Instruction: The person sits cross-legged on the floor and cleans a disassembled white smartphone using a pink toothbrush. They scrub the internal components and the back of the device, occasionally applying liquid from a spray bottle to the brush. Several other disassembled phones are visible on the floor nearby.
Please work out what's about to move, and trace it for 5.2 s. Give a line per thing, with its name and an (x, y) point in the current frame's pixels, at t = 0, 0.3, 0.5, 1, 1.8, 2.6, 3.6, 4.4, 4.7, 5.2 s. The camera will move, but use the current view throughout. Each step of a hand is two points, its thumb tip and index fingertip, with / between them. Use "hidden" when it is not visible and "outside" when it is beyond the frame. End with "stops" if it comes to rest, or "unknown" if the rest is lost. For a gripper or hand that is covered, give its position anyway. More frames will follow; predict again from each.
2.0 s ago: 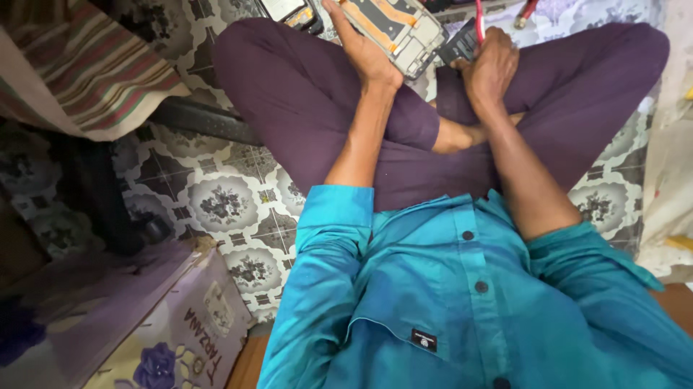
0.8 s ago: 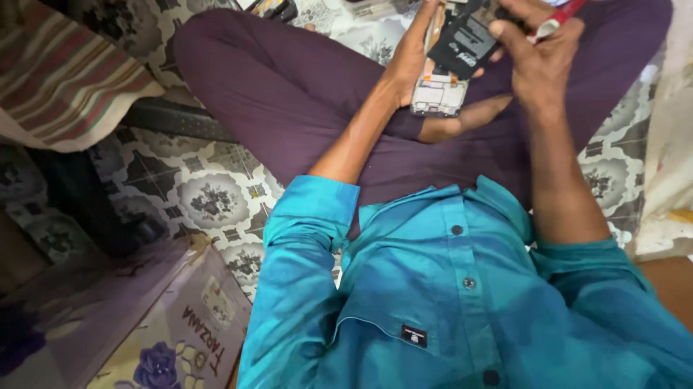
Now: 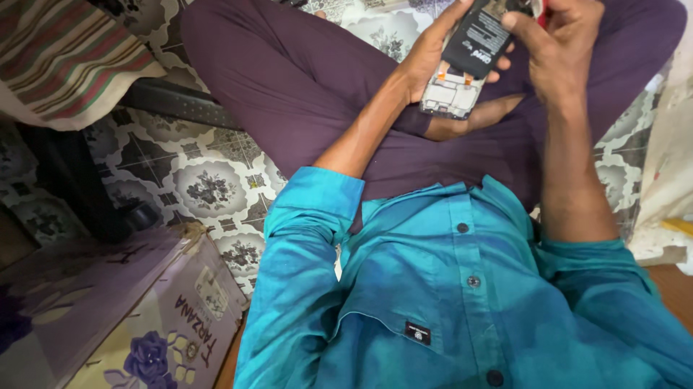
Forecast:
pink and white toothbrush: (537, 9) (558, 3) (600, 2) (570, 8) (524, 18) (527, 23) (586, 20) (493, 36) (485, 35) (546, 22)
black phone battery: (480, 39) (488, 37) (528, 42) (493, 32) (467, 51) (470, 68) (520, 52) (463, 57) (457, 57) (474, 55)
opened phone chassis with orange flex cables: (467, 56) (464, 54) (465, 52) (465, 59) (461, 65) (472, 67) (504, 52) (462, 60) (456, 60) (452, 60)
left hand: outside/(505, 26) outside/(506, 21) (481, 15)/(506, 21) (458, 1)/(505, 27) (451, 3)/(499, 36) (476, 61)/(498, 43) (449, 4)/(501, 25) (432, 3)/(490, 38) (428, 7)/(479, 32) (433, 5)/(480, 26)
right hand: (510, 21)/(516, 20) (521, 27)/(530, 14) (564, 17)/(578, 8) (539, 5)/outside (499, 24)/(500, 19) (494, 43)/(507, 22) (532, 53)/(557, 26) (463, 71)/(496, 16) (450, 69)/(479, 11) (506, 34)/(525, 25)

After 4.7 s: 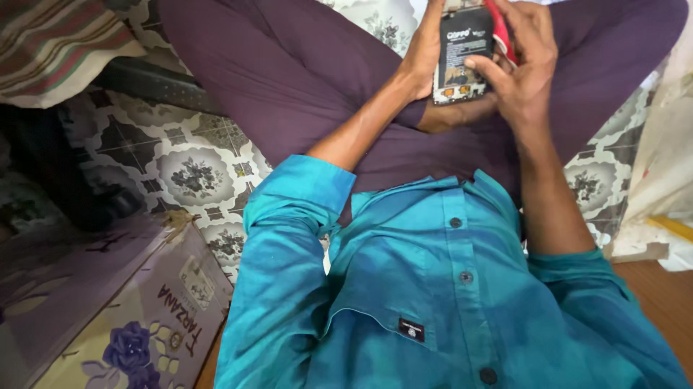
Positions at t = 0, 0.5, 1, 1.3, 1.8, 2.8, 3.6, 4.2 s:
pink and white toothbrush: (499, 24) (562, 13) (529, 16) (526, 18) (531, 23) (514, 11) (521, 21) (509, 27)
black phone battery: (467, 46) (483, 45) (467, 50) (464, 50) (480, 38) (473, 32) (465, 30) (456, 30)
opened phone chassis with orange flex cables: (465, 50) (458, 50) (463, 50) (462, 50) (479, 41) (472, 34) (466, 34) (462, 34)
left hand: outside/(489, 22) outside/(491, 15) outside/(491, 18) outside/(489, 18) (484, 30)/(498, 10) (476, 17)/(481, 9) (469, 7)/(461, 2) (481, 12)/(464, 8)
right hand: (459, 60)/outside (519, 25)/(539, 16) (492, 28)/(503, 11) (485, 29)/(509, 9) (480, 64)/(511, 5) (497, 24)/(502, 1) (492, 31)/(501, 25) (474, 40)/(491, 35)

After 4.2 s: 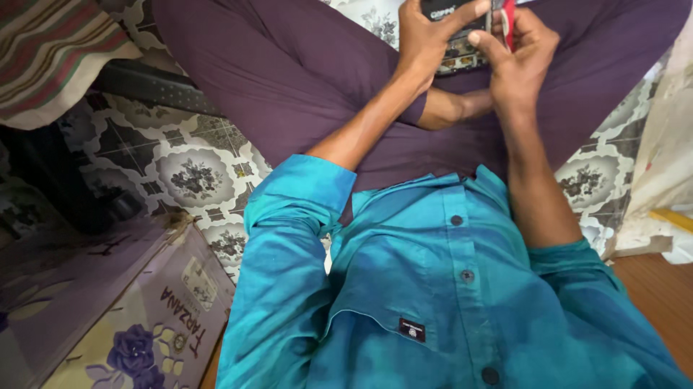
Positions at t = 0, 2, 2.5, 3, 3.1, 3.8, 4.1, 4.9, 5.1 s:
pink and white toothbrush: (509, 19) outside outside outside outside outside outside (491, 25) outside
black phone battery: (455, 24) hidden hidden outside stops
opened phone chassis with orange flex cables: (460, 28) hidden outside stops
right hand: (473, 34)/(490, 29) (517, 6)/(516, 1) (518, 1)/outside outside outside outside (579, 9)/outside (498, 37)/(502, 13) (515, 32)/(512, 22)

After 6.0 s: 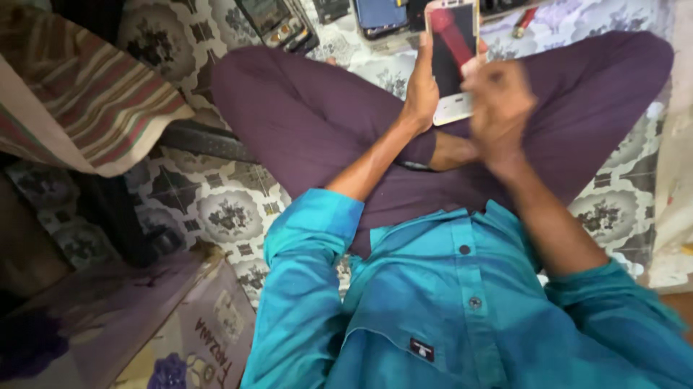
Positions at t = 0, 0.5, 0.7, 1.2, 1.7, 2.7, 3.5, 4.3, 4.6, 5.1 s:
pink and white toothbrush: (469, 67) (455, 112) (452, 82) (474, 110) (477, 110) (466, 59) (471, 60) (478, 87) (481, 92) (483, 119)
white smartphone body with dark panel: (454, 61) (439, 47) (447, 47) (427, 35) (421, 33) (453, 41) (456, 49) (460, 52) (462, 51) (453, 42)
left hand: (428, 63)/(436, 32) (421, 47)/(456, 18) (409, 31)/(453, 10) (379, 13)/(446, 11) (376, 19)/(443, 13) (419, 34)/(443, 13) (431, 49)/(430, 18) (414, 8)/(486, 27) (406, 5)/(488, 28) (430, 1)/(477, 14)
right hand: (488, 77)/(482, 72) (464, 114)/(461, 105) (463, 102)/(464, 84) (483, 133)/(475, 128) (484, 132)/(478, 128) (484, 76)/(476, 68) (498, 65)/(493, 47) (507, 83)/(502, 85) (510, 96)/(499, 90) (517, 110)/(505, 106)

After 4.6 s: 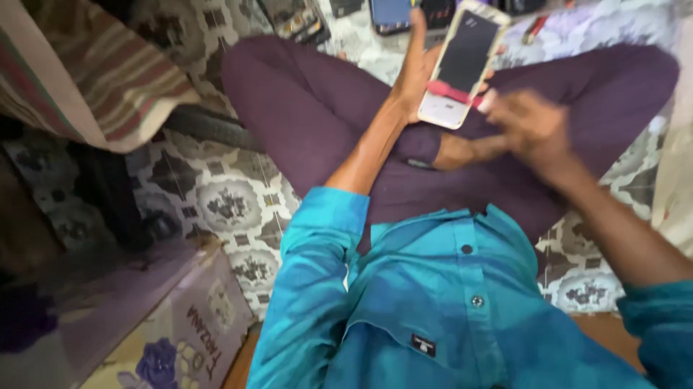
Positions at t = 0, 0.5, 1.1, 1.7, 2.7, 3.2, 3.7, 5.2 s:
pink and white toothbrush: (482, 104) (484, 129) (518, 71) (518, 59) (487, 82) (516, 59) (486, 116) (451, 110)
white smartphone body with dark panel: (463, 64) (455, 56) (459, 69) (462, 77) (467, 65) (459, 74) (445, 56) (440, 59)
left hand: (410, 21)/(488, 43) (434, 17)/(478, 30) (444, 31)/(474, 48) (440, 30)/(490, 49) (435, 24)/(490, 40) (432, 32)/(486, 46) (417, 22)/(466, 31) (394, 27)/(456, 21)
right hand: (510, 107)/(499, 101) (517, 121)/(505, 116) (543, 80)/(529, 73) (524, 84)/(513, 68) (515, 91)/(505, 74) (519, 92)/(509, 79) (499, 131)/(492, 124) (463, 129)/(457, 111)

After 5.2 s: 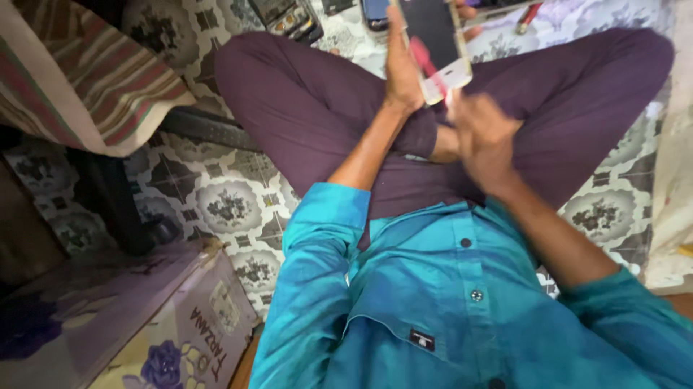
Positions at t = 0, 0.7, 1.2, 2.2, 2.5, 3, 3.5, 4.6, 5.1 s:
pink and white toothbrush: (447, 95) (459, 64) (479, 92) (446, 65) (477, 43) (530, 25) (524, 27) (462, 88) (458, 128)
white smartphone body with dark panel: (435, 43) (446, 46) (429, 38) (450, 51) (452, 52) (461, 61) (461, 61) (452, 50) (440, 46)
left hand: (388, 9)/(451, 2) (406, 17)/(466, 10) (389, 9)/outside (406, 20)/(468, 12) (416, 18)/(480, 24) (436, 16)/(495, 22) (438, 18)/(492, 31) (399, 14)/(477, 15) (404, 9)/(458, 16)
right hand: (459, 115)/(453, 96) (474, 77)/(466, 63) (482, 100)/(482, 78) (463, 78)/(459, 63) (484, 65)/(483, 40) (536, 43)/(538, 18) (542, 47)/(543, 21) (478, 97)/(468, 80) (473, 143)/(467, 120)

